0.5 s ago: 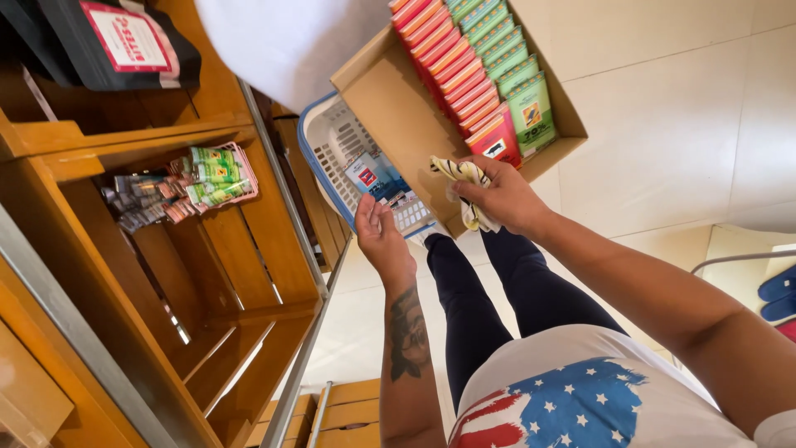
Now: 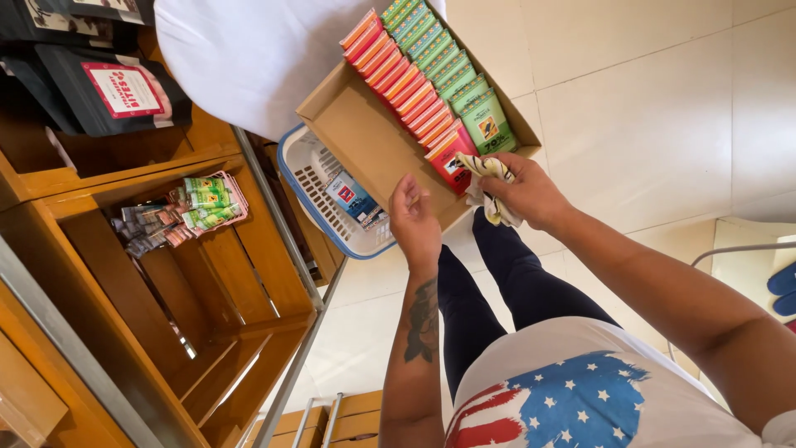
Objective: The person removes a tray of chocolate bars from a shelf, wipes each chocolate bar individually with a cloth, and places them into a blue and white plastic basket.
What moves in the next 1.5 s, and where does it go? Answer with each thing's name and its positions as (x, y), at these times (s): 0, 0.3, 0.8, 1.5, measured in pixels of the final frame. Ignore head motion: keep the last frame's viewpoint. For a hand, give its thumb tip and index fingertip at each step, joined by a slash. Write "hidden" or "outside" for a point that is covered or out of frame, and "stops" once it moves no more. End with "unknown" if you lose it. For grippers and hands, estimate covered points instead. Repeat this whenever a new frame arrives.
yellow and white striped cloth: (491, 185) (501, 178) (513, 159) (483, 154)
left hand: (426, 193)/(408, 175) (444, 196)/(428, 180) (446, 193)/(426, 176) (446, 167)/(436, 165)
right hand: (476, 184)/(477, 163) (489, 178)/(488, 157) (504, 156)/(499, 135) (477, 152)/(470, 133)

